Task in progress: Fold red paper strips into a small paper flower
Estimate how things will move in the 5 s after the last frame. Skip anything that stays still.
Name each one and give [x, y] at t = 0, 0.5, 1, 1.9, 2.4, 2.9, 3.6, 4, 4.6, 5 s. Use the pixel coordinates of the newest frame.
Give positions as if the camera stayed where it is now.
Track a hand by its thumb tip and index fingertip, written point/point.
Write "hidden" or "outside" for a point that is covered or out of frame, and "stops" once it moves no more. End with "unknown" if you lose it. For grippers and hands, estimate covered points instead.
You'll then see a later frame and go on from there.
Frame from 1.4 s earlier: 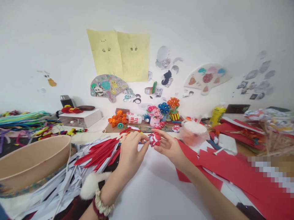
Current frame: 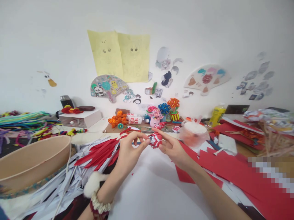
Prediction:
left hand: [149, 139]/[148, 141] [151, 141]/[150, 143] [151, 141]/[151, 144] [151, 142]/[151, 146] [151, 141]/[151, 145] [151, 140]/[150, 135] [160, 150]/[158, 136] [156, 147]/[155, 136] [153, 142]/[150, 141] [153, 144]/[149, 144]
right hand: [159, 145]/[153, 128] [158, 146]/[152, 128] [159, 145]/[153, 129] [157, 146]/[152, 131] [157, 147]/[152, 132] [164, 141]/[155, 128] [167, 133]/[156, 144] [168, 131]/[153, 143] [157, 149]/[152, 136] [155, 151]/[152, 139]

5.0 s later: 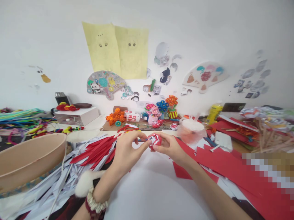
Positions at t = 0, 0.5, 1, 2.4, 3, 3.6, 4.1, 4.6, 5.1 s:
left hand: [150, 141]/[147, 141] [148, 138]/[148, 139] [152, 144]/[153, 145] [156, 149]/[154, 132] [154, 145]/[150, 133] [153, 144]/[150, 133] [153, 145]/[152, 133] [153, 145]/[151, 133] [152, 147]/[153, 135]
right hand: [152, 148]/[150, 137] [155, 148]/[150, 130] [155, 149]/[150, 130] [164, 142]/[148, 129] [157, 149]/[150, 128] [156, 143]/[149, 130] [155, 143]/[149, 131] [155, 142]/[149, 131] [154, 144]/[150, 134]

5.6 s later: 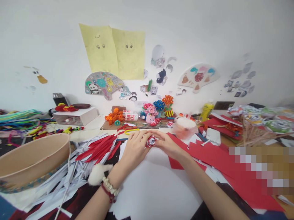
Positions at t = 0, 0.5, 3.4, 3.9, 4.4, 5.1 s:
red and white paper flower: [151, 141] [150, 140] [149, 138] [147, 135] [147, 136] [150, 136]
left hand: [150, 145]/[153, 136] [152, 144]/[153, 133] [151, 144]/[149, 134] [149, 141]/[148, 131] [149, 141]/[146, 129] [154, 143]/[149, 128]

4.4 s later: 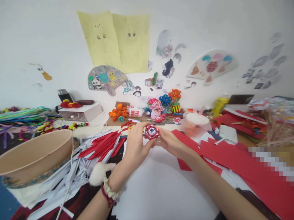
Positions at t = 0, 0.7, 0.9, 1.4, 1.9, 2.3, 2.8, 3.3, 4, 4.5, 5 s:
red and white paper flower: [152, 132] [155, 132] [155, 132] [141, 128] [149, 116] [150, 120] stops
left hand: [154, 138]/[151, 125] [161, 140]/[154, 124] [162, 141]/[154, 125] [145, 131]/[140, 121] [152, 118]/[148, 110] [148, 120]/[144, 111] [146, 140]/[147, 140] [154, 161]/[160, 159] [151, 159]/[157, 161] [141, 146]/[144, 144] [119, 148]/[123, 148]
right hand: [160, 128]/[147, 127] [161, 132]/[152, 129] [161, 132]/[151, 124] [156, 132]/[152, 131] [162, 141]/[156, 140] [160, 142]/[154, 142] [157, 142]/[161, 149] [171, 165]/[165, 167] [170, 167]/[162, 170] [170, 169]/[161, 172] [169, 171]/[161, 175]

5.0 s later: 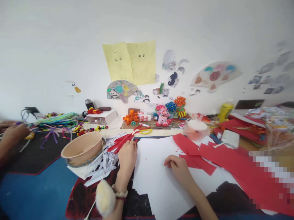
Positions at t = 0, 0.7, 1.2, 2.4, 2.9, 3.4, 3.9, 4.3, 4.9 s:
red paper strip: hidden hidden [136, 152] [154, 157] [152, 148] stops
left hand: [136, 146]/[138, 146] [140, 145]/[142, 144] [136, 152]/[134, 153] [131, 148]/[131, 150] [142, 146]/[140, 147] [139, 143]/[140, 144] [143, 144]/[140, 147] [144, 142]/[141, 144] [144, 145]/[139, 144]
right hand: [172, 165]/[166, 167] [156, 146]/[155, 143] [151, 149]/[146, 149] [156, 161]/[147, 149] [153, 145]/[150, 143] [155, 147]/[150, 141] [153, 145]/[150, 133] [154, 144]/[150, 136] [153, 146]/[150, 145]

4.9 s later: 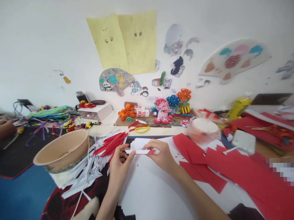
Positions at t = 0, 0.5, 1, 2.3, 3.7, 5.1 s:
red paper strip: [145, 153] [143, 146] [142, 149] [143, 155] [142, 154] [139, 150]
white paper strip: [137, 152] [121, 147] [127, 152] [133, 154] [141, 156] [141, 151]
left hand: [135, 151]/[130, 148] [121, 148]/[120, 148] [123, 153]/[123, 153] [128, 155]/[128, 154] [132, 159]/[131, 160] [129, 159]/[133, 156]
right hand: [146, 152]/[142, 151] [145, 148]/[142, 149] [143, 149]/[142, 155] [147, 154]/[140, 157] [142, 160]/[139, 163] [143, 149]/[142, 158]

